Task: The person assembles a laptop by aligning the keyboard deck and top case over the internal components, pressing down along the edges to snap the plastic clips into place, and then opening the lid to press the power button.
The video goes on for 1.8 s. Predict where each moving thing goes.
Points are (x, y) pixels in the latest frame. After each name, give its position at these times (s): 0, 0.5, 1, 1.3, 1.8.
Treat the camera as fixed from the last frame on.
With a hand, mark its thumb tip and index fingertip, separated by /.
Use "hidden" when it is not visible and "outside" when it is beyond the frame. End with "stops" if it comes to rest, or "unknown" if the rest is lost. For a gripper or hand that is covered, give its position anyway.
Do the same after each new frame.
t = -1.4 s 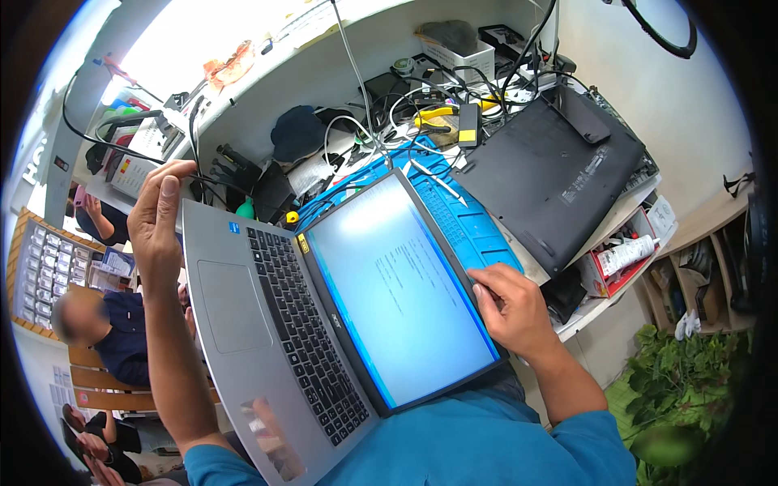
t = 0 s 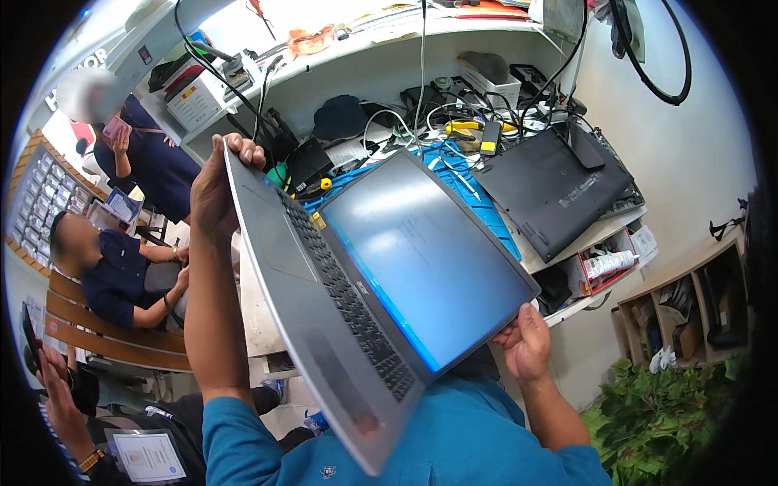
silver Acer laptop: (365, 294) (386, 317) (384, 320) (378, 320) (378, 301)
left hand: (210, 138)/(233, 151) (176, 240)/(204, 244) (174, 289)/(198, 285) (177, 296)/(198, 295) (179, 322)/(203, 317)
right hand: (530, 305)/(505, 303) (531, 262)/(509, 269) (510, 246)/(495, 253) (500, 246)/(492, 251) (497, 213)/(495, 209)

